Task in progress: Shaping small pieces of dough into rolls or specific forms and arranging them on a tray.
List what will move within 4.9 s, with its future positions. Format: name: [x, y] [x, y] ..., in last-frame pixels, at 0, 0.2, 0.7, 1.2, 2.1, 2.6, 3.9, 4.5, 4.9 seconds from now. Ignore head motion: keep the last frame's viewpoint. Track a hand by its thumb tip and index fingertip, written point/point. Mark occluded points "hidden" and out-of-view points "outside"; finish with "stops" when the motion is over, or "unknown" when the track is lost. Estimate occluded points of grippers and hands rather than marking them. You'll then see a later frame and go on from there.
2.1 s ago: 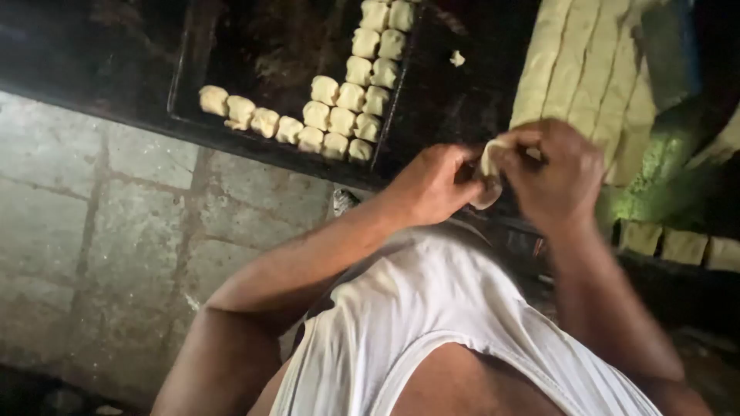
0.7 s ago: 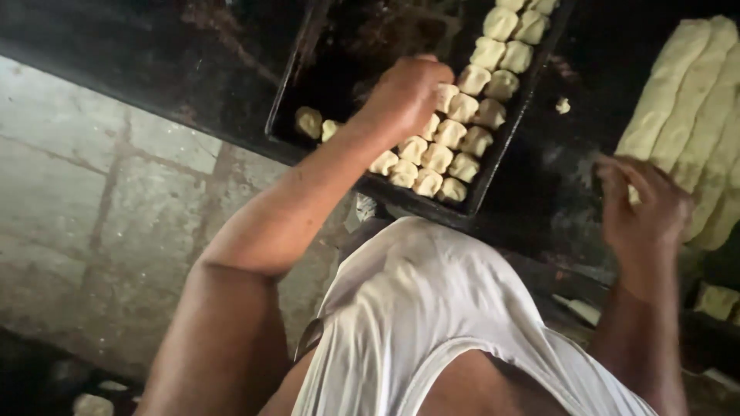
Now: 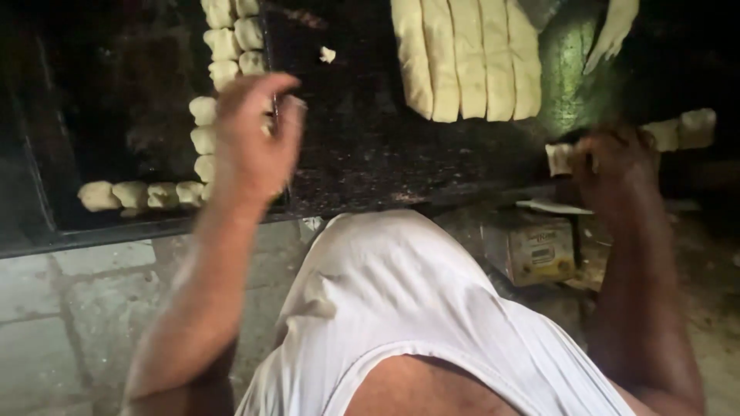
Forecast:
small dough piece: [562, 158] [505, 175] [396, 156] [337, 199] [333, 209] [266, 176] [181, 171] [245, 83] [276, 92]
small dough piece: [586, 158] [586, 158] [586, 158] [586, 158] [586, 158] [586, 158] [586, 158] [596, 161] [600, 162]
left hand: [295, 103]/[291, 82] [434, 191]/[434, 144] [403, 160]/[403, 144] [410, 173]/[403, 153] [386, 166]/[367, 147] [347, 148]/[345, 121] [235, 147]/[198, 100] [266, 66]/[263, 54] [261, 81]/[266, 73]
right hand: [575, 154]/[580, 149] [518, 187]/[522, 175] [583, 52]/[588, 43] [405, 136]/[410, 107] [426, 133]/[422, 120] [367, 175]/[355, 152] [288, 118]/[258, 111] [396, 85]/[387, 81] [656, 134]/[660, 124]

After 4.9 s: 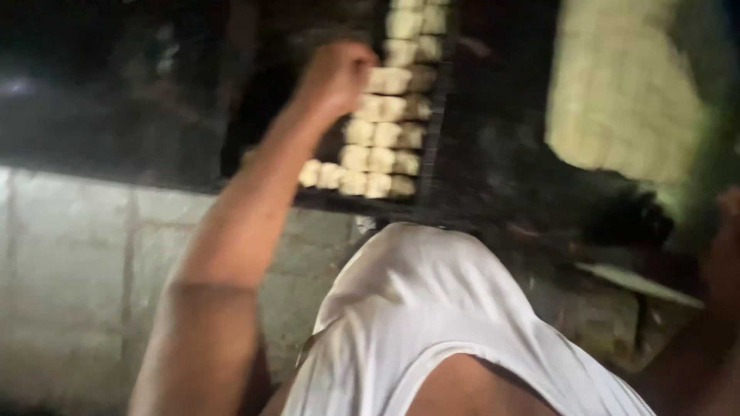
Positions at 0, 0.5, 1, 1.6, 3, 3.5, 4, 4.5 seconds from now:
small dough piece: [373, 80] [322, 85] stops
small dough piece: [668, 227] [665, 230] [521, 182] [524, 181] [492, 182] [415, 146] [365, 133] [302, 65]
left hand: [357, 68]/[364, 62] [487, 149]/[497, 128] [508, 192]/[514, 180] [501, 178]/[511, 165] [490, 172]/[505, 154] [425, 129]/[428, 114] [405, 129]/[393, 102] [345, 42]/[337, 16]
right hand: [709, 219]/[715, 210] [673, 247]/[684, 243] [669, 142]/[691, 129] [540, 186]/[537, 171] [494, 199]/[505, 180] [468, 193]/[470, 145] [413, 116]/[402, 99] outside

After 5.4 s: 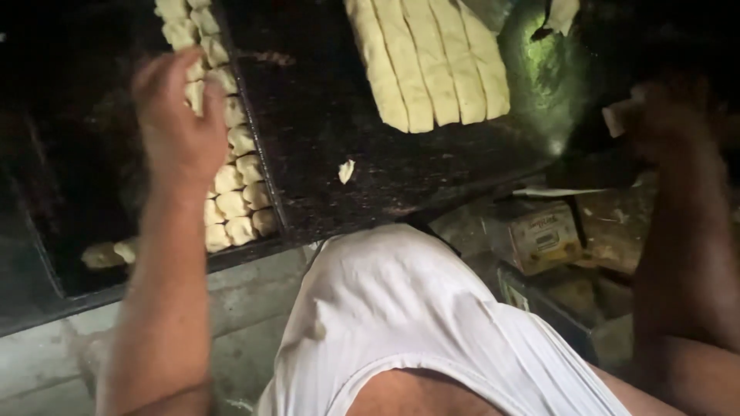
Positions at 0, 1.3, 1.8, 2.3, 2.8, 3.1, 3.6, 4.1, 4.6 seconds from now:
small dough piece: [621, 118] [351, 211] [234, 208] [211, 209] [169, 216] [185, 149] [204, 69] [162, 77] [162, 77]
small dough piece: [669, 109] [669, 109] [669, 109] [669, 109] [669, 109] [669, 109] [669, 109] [669, 109] [632, 152]
left hand: [217, 85]/[204, 59] [378, 195]/[360, 160] [298, 162]/[289, 136] [284, 166]/[272, 135] [230, 171]/[191, 137] [182, 120]/[144, 98] [228, 51]/[219, 39] [172, 62]/[174, 61] [290, 124]/[281, 97]
right hand: [645, 115]/[642, 93] [393, 168]/[404, 147] [370, 199]/[359, 194] [324, 181]/[302, 159] [247, 144]/[234, 141] [184, 35]/[183, 24] [419, 105]/[412, 104] [603, 130]/[600, 123] [653, 158]/[657, 137]

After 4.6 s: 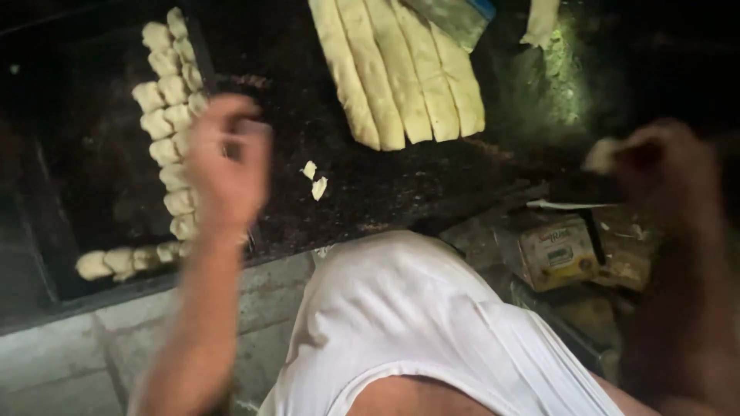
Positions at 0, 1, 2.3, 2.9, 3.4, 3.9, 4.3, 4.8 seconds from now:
small dough piece: [602, 156] [321, 217] hidden hidden [75, 87] stops
blue-handled dough scraper: [456, 17] [456, 17] [456, 17] [456, 17] outside [300, 23] stops
long dough strip: [460, 79] [460, 79] [460, 79] [460, 79] [460, 79] [427, 19] [493, 244] [504, 160]
left hand: [255, 131]/[244, 106] [337, 213]/[313, 212] [148, 197]/[124, 173] [147, 207]/[137, 196] [210, 204]/[204, 192] [327, 175]/[319, 162] [426, 165]/[448, 140] [453, 187]/[450, 181]
right hand: [631, 162]/[635, 141] [361, 185]/[357, 174] unknown

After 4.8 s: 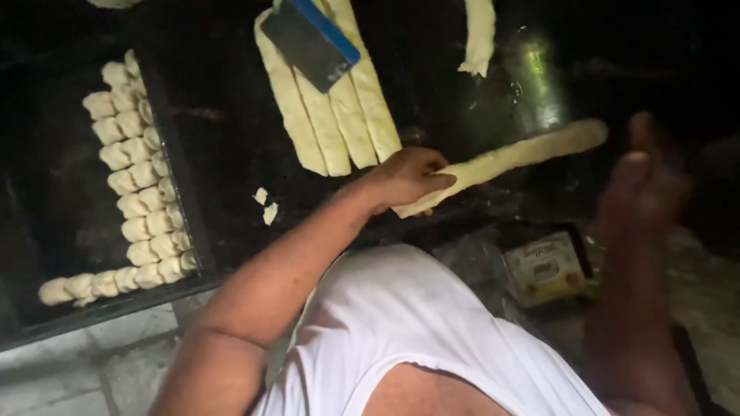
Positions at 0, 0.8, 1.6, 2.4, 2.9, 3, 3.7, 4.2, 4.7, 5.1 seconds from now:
blue-handled dough scraper: [310, 42] [310, 42] [310, 42] [310, 42] [386, 35] [400, 45] [518, 153] [597, 121] [667, 99] [621, 37]
long dough strip: [503, 159] [527, 164] [539, 156] [531, 151] [498, 149] [498, 149] [498, 149] hidden hidden hidden
left hand: [453, 186]/[451, 181] [463, 185]/[458, 175] [437, 194]/[427, 171] [362, 188]/[357, 172] [374, 220]/[369, 199] [384, 224]/[379, 202] [387, 199]/[378, 188] [391, 199]/[385, 189] [395, 193]/[390, 188] [400, 195]/[387, 185]
right hand: [629, 153]/[640, 125] [518, 182]/[528, 156] [464, 200]/[464, 182] [407, 219]/[404, 186] [427, 2]/outside outside [517, 141]/[536, 134] [595, 116]/[604, 107] [668, 90]/[689, 86] [627, 5]/outside

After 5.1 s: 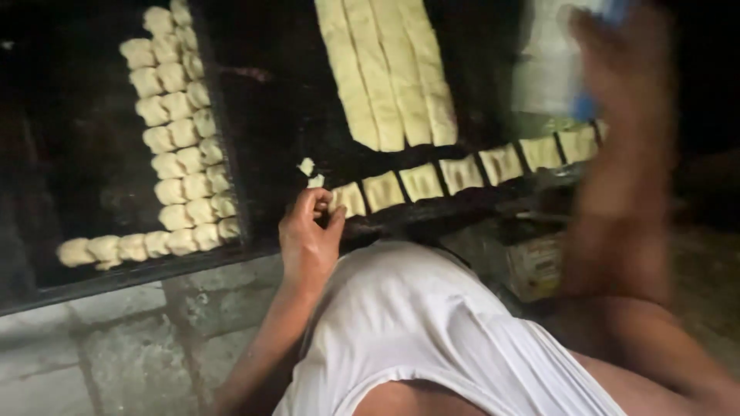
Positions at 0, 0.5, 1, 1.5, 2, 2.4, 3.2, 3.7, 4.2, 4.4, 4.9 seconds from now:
blue-handled dough scraper: [561, 58] [303, 69] stops
small dough piece: [347, 201] [348, 189] [222, 197] [299, 201] [299, 197] [318, 193] [305, 187] [307, 181] [298, 178] [302, 186] [324, 173]
left hand: [342, 207]/[329, 197] [315, 208]/[307, 193] [207, 211]/[215, 204] [295, 222]/[293, 205] [282, 206]/[282, 189] [296, 224]/[259, 178] [303, 208]/[303, 184] [305, 197]/[303, 178] [294, 199]/[299, 171] [292, 200]/[295, 177] [263, 193]/[217, 148]
right hand: [578, 20]/[591, 9] [342, 200]/[344, 190] [317, 204]/[306, 185] [294, 195]/[290, 180] [326, 210]/[321, 203] [324, 176]/[319, 167] [395, 141]/[389, 144] [533, 36]/[524, 38] [305, 227]/[285, 209] [316, 215]/[295, 211] [314, 171]/[306, 149]

